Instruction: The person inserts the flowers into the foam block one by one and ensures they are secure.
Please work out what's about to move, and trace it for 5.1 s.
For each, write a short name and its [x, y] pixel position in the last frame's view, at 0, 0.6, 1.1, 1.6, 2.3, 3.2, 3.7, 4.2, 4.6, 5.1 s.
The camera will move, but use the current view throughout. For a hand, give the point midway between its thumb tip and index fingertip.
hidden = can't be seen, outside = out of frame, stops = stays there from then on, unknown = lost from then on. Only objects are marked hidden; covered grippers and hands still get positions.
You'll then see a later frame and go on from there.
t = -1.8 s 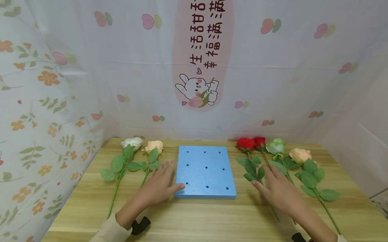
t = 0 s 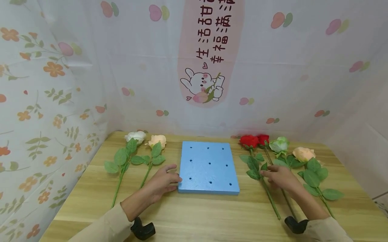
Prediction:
red rose with leafy stem: [255, 163] [255, 163] [257, 162] [257, 159] [253, 146] [264, 125] [261, 117] [248, 117] [244, 119] [239, 120]
right hand: [267, 170] [267, 178] [269, 173] [266, 172] [257, 159] [258, 143] [253, 135] [243, 133] [240, 134] [236, 135]

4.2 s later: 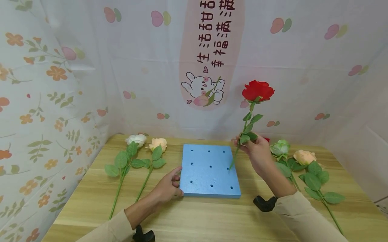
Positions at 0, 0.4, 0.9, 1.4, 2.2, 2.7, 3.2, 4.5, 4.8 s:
red rose with leafy stem: [249, 120] [244, 122] [240, 123] [236, 126] [240, 127] stops
right hand: [243, 136] [240, 137] [237, 138] [234, 142] [235, 143] [235, 143] [236, 142] [247, 136] [253, 137]

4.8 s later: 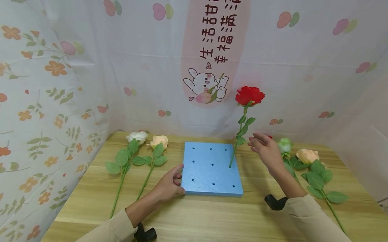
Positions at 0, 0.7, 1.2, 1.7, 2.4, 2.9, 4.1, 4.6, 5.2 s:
red rose with bare stem: [270, 138] [270, 138] [270, 138] [270, 138] [272, 159] [271, 161] [278, 148] [278, 146] [274, 136]
right hand: [256, 136] [279, 146] [281, 154] [279, 156] [278, 159] [276, 163] [277, 151] [278, 150] [275, 141]

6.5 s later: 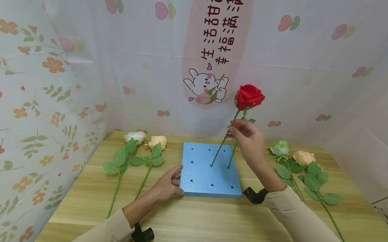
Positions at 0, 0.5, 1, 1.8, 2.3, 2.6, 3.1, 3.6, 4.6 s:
right hand: [233, 127] [232, 125] [237, 124] [226, 129] [227, 128] [227, 127] [229, 125] [241, 126] [285, 133]

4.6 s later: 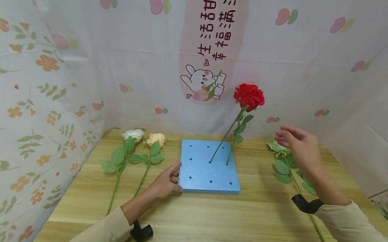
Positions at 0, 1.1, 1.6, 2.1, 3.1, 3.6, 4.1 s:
pale green rose: [287, 166] [287, 166] [287, 166] [287, 164] [291, 160] [293, 158] [286, 142]
right hand: [283, 130] [302, 157] [297, 165] [292, 168] unknown

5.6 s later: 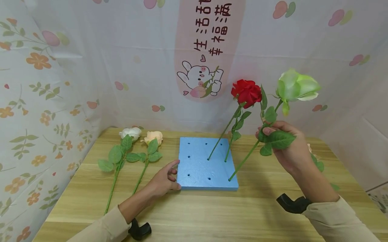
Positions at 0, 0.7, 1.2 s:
pale green rose: [270, 122] [259, 126] [260, 125]
right hand: [267, 131] [256, 136] [255, 136]

